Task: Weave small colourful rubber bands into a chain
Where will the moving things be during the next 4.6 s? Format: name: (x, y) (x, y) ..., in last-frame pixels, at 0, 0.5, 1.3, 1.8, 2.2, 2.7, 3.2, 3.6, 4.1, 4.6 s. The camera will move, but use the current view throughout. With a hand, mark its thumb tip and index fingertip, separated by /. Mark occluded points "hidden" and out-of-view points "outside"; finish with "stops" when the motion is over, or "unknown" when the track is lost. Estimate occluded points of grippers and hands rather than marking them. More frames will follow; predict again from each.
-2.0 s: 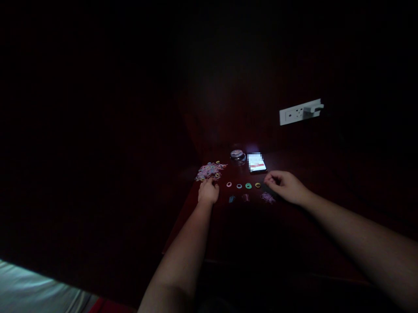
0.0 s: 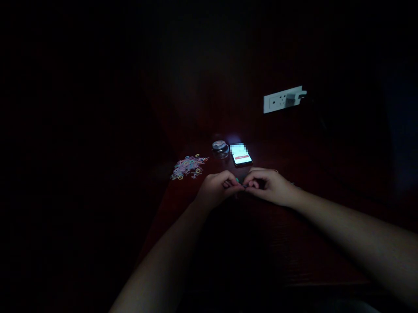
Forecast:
small bunch of pastel rubber bands: (243, 187) (243, 185) (242, 187) (234, 189) (235, 191) (236, 190) (246, 188) (250, 190) (249, 185) (248, 183)
left hand: (244, 190)/(237, 187) (242, 191)/(241, 185) (238, 190)/(239, 189) (234, 192)/(234, 192) (233, 190)/(235, 191) (233, 189)/(237, 190) (243, 190)/(245, 191) (249, 193)/(248, 195) (246, 189)/(245, 190) (244, 186)/(244, 187)
right hand: (246, 189)/(245, 187) (247, 184)/(246, 186) (248, 187)/(246, 188) (250, 180)/(250, 183) (250, 180)/(251, 182) (250, 180)/(251, 182) (255, 169)/(251, 169) (267, 153)/(265, 150) (251, 181)/(252, 181) (251, 182)/(252, 184)

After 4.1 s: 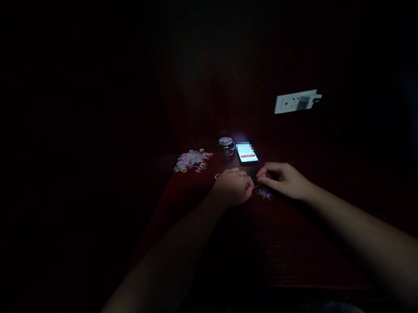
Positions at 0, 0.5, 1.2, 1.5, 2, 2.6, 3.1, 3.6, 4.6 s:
small bunch of pastel rubber bands: (255, 184) (254, 182) (253, 181) (254, 182) (253, 181) (238, 182) (243, 190) (242, 193) (256, 192)
left hand: (252, 188)/(250, 188) (250, 184)/(249, 185) (249, 183)/(249, 182) (251, 183)/(250, 184) (247, 182)/(246, 183) (233, 184)/(238, 182) (233, 193)/(247, 193) (238, 192)/(243, 196) (251, 198)/(258, 195)
right hand: (258, 180)/(258, 180) (257, 181)/(258, 183) (258, 181)/(259, 184) (257, 183)/(257, 186) (258, 181)/(259, 185) (270, 184)/(272, 187) (268, 188)/(270, 190) (287, 188)/(286, 178) (270, 192)/(266, 187)

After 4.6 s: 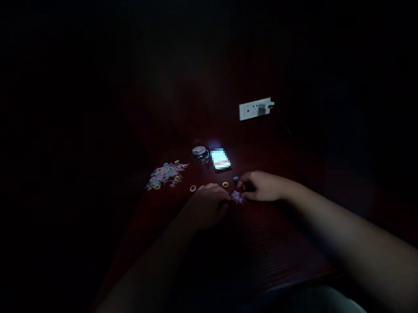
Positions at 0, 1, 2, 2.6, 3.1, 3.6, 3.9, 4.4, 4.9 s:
thin pale green rubber band: hidden hidden hidden hidden hidden (181, 174) (229, 189) (228, 186) (231, 189)
left hand: (227, 206)/(233, 201) (229, 209)/(235, 203) (184, 181)/(189, 179) (171, 187)/(172, 185) (169, 183)/(169, 186) (180, 177)/(181, 179) (226, 190)/(225, 191) (224, 188)/(224, 188) (229, 192)/(227, 192)
right hand: (243, 196)/(240, 191) (245, 197)/(238, 198) (243, 182)/(241, 184) (240, 180)/(239, 182) (239, 179)/(238, 181) (236, 181)/(237, 183) (228, 193)/(227, 188) (231, 186)/(232, 188) (233, 189)/(233, 190)

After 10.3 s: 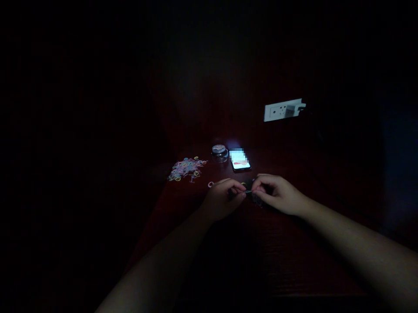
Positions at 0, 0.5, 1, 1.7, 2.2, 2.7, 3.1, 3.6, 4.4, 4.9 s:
thin pale green rubber band: (249, 191) (249, 192) (249, 191) (249, 194) (295, 187) (291, 192) hidden hidden hidden hidden
small bunch of pink and purple rubber bands: hidden hidden hidden hidden hidden hidden hidden hidden (207, 182) (230, 186)
left hand: (244, 195)/(245, 191) (244, 195)/(245, 195) (243, 194)/(243, 194) (245, 194)/(245, 195) (226, 181)/(227, 179) unknown
right hand: (253, 193)/(254, 195) (254, 192)/(254, 195) (255, 192)/(255, 195) (255, 193)/(257, 197) (300, 190)/(301, 191) (297, 193)/(294, 194) (303, 184)/(301, 186) (305, 181)/(303, 183) (260, 188)/(255, 183) (241, 187)/(237, 184)

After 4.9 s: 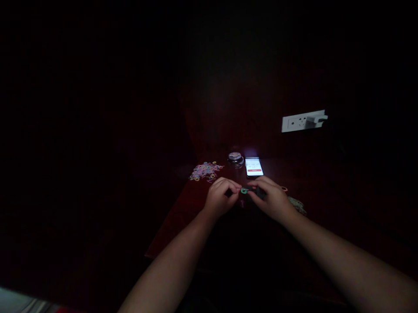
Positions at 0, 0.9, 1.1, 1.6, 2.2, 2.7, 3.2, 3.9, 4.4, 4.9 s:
small bunch of pink and purple rubber bands: (240, 189) (249, 191) (251, 192) (243, 198) (242, 199) (250, 197) (250, 197) (254, 199) (255, 201) (242, 197)
left hand: (238, 190)/(235, 194) (246, 195)/(245, 192) (248, 195)/(248, 192) (243, 198)/(245, 200) (242, 200)/(243, 201) (247, 199)/(249, 199) (248, 199)/(249, 199) (251, 202)/(251, 202) (251, 204)/(252, 203) (242, 199)/(243, 196)
right hand: (250, 191)/(247, 188) (254, 192)/(253, 194) (255, 191)/(254, 195) (255, 194)/(254, 197) (259, 188)/(258, 192) (253, 198)/(252, 200) (254, 196)/(254, 199) (259, 199)/(257, 199) (262, 199)/(260, 202) (267, 197)/(265, 201)

